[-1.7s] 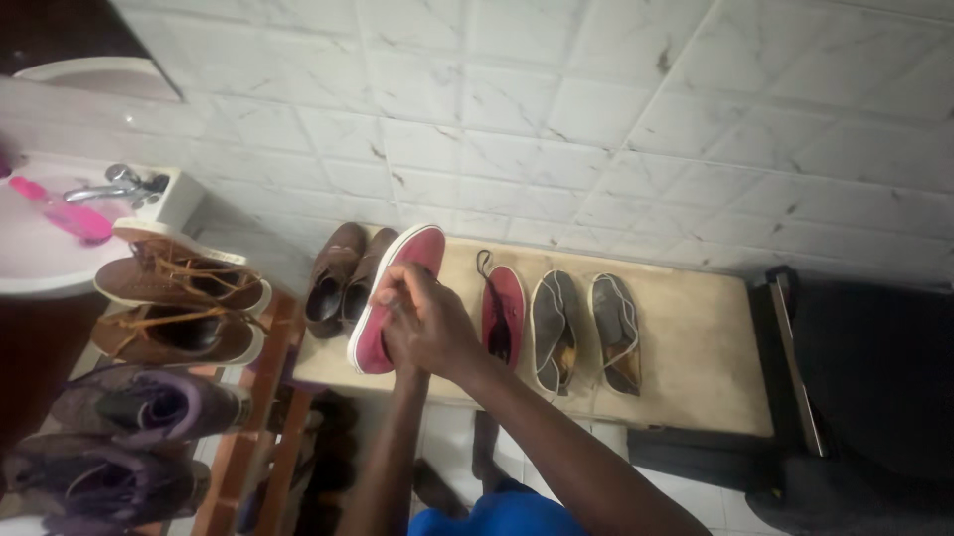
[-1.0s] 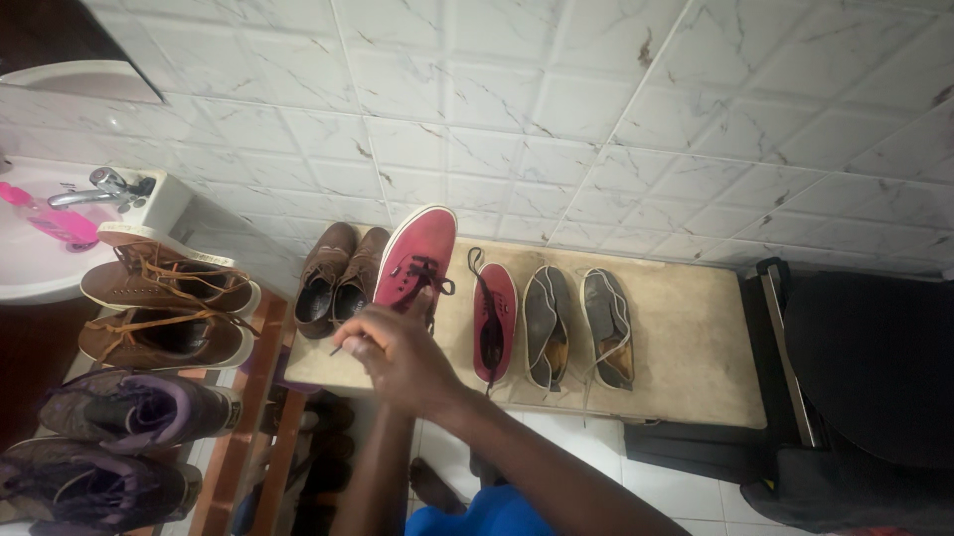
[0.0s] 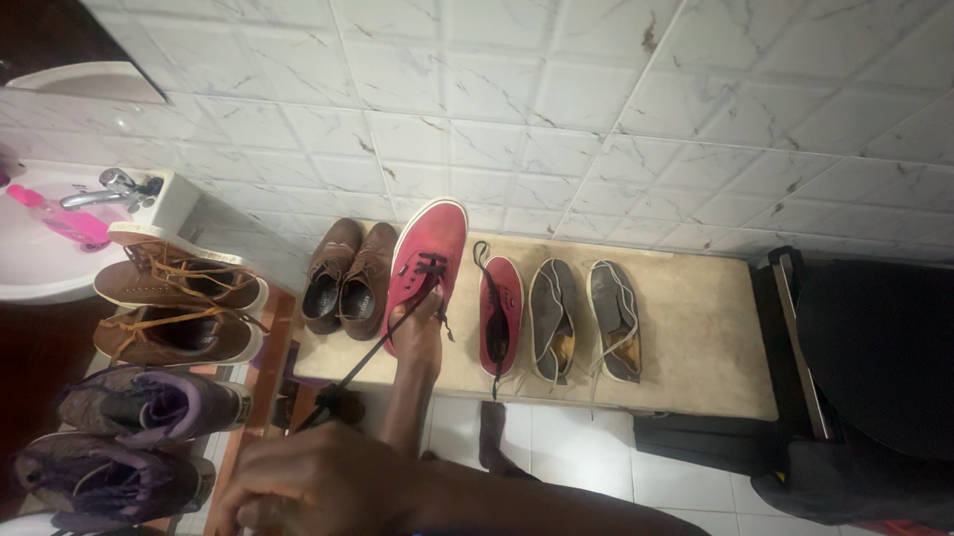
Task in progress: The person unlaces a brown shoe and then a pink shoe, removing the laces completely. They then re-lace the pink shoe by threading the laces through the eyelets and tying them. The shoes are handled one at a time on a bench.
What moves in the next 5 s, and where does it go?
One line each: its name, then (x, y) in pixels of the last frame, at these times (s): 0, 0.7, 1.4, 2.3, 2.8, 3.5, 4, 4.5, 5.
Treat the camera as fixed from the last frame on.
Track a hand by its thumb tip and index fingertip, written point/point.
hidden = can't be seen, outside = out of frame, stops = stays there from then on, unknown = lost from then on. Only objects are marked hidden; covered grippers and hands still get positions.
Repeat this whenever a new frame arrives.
pink canvas sneaker: (426, 272) (428, 281) (430, 280) (424, 275) (420, 284) (413, 295) (437, 301) (442, 292) (426, 280)
black shoelace: (391, 331) (432, 281) (426, 283) (444, 268) (438, 274) (438, 286) (418, 265) (398, 269) (427, 289)
left hand: (435, 291)/(433, 280) (416, 304)/(418, 295) (396, 285)/(421, 269) (417, 281)/(437, 287) (418, 282)/(442, 288) (428, 291)/(444, 284) (415, 299)/(441, 283) (426, 298)/(437, 282) (385, 298)/(415, 273)
right hand: (241, 528)/(244, 525) (514, 214)/(509, 209) (496, 272)/(498, 261) (441, 293)/(431, 283) (444, 290)/(434, 286) (439, 283)/(447, 282) (444, 138)/(433, 142) (411, 137)/(404, 139) (446, 314)/(455, 310)

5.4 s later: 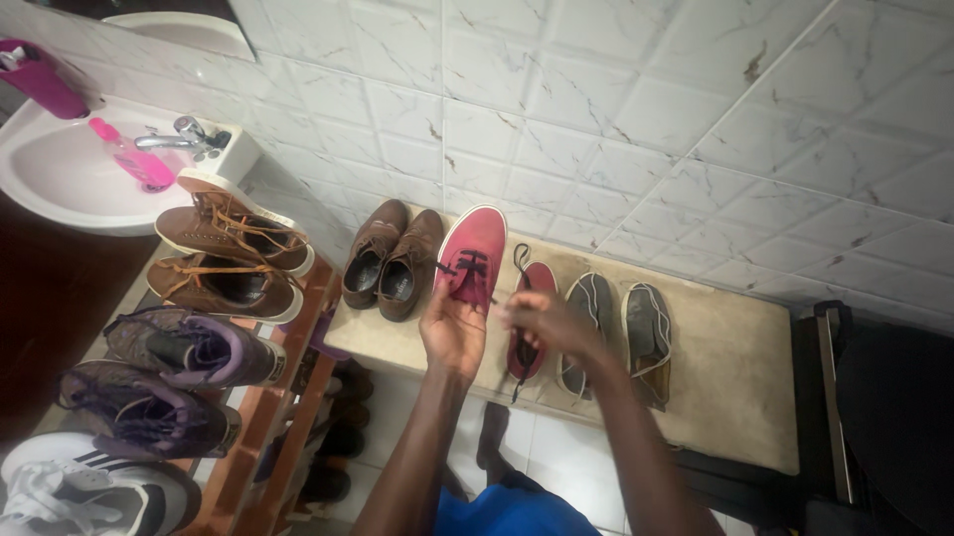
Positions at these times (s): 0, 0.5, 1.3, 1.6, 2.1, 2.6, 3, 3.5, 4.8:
pink canvas sneaker: (471, 270) (460, 298) (457, 313) (457, 313) (457, 313) (462, 304) stops
black shoelace: (474, 280) (484, 291) (464, 307) (463, 317) (454, 305) (457, 303) stops
left hand: (440, 280)/(455, 262) (452, 295)/(459, 289) (494, 359)/(506, 342) (505, 373)/(505, 373) (413, 306)/(420, 300) (448, 313)/(451, 311) (456, 313)/(459, 314) (453, 309)/(457, 310) (476, 322)/(475, 314)
right hand: (498, 312)/(507, 325) (564, 299)/(576, 313) (519, 362)/(515, 363) (514, 360)/(516, 361) (462, 319)/(475, 326) (460, 326)/(470, 324) (466, 325)/(471, 316) (465, 319)/(468, 310) (475, 313)/(475, 320)

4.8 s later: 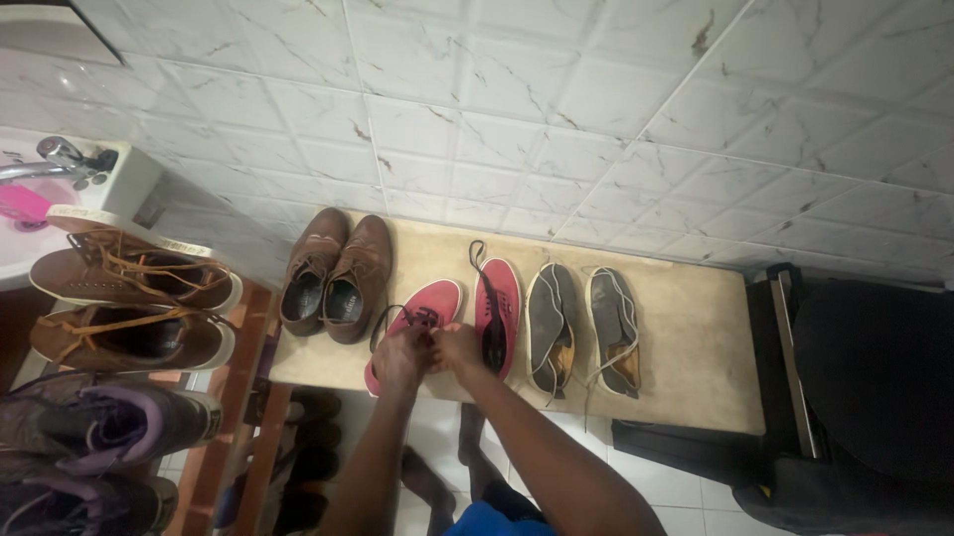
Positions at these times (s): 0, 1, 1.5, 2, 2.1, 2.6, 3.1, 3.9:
pink canvas sneaker: (422, 323) (416, 326) (416, 327) (417, 325) (417, 324) (411, 326) (432, 304) (454, 293)
black shoelace: (416, 320) (415, 322) (427, 329) (440, 331) (440, 331) (433, 337) (451, 322) (475, 325)
left hand: (436, 343)/(434, 334) (416, 342)/(417, 339) (392, 347)/(393, 341) (400, 337)/(407, 339) (405, 328)/(408, 331) (383, 341)/(397, 323) (391, 322)/(414, 293) (402, 312)/(426, 290)
right hand: (434, 330)/(436, 337) (434, 327)/(435, 338) (497, 325)/(494, 334) (557, 314)/(553, 320) (548, 317)/(543, 327) (559, 309)/(546, 305) (575, 283)/(557, 256) (610, 279)/(607, 262)

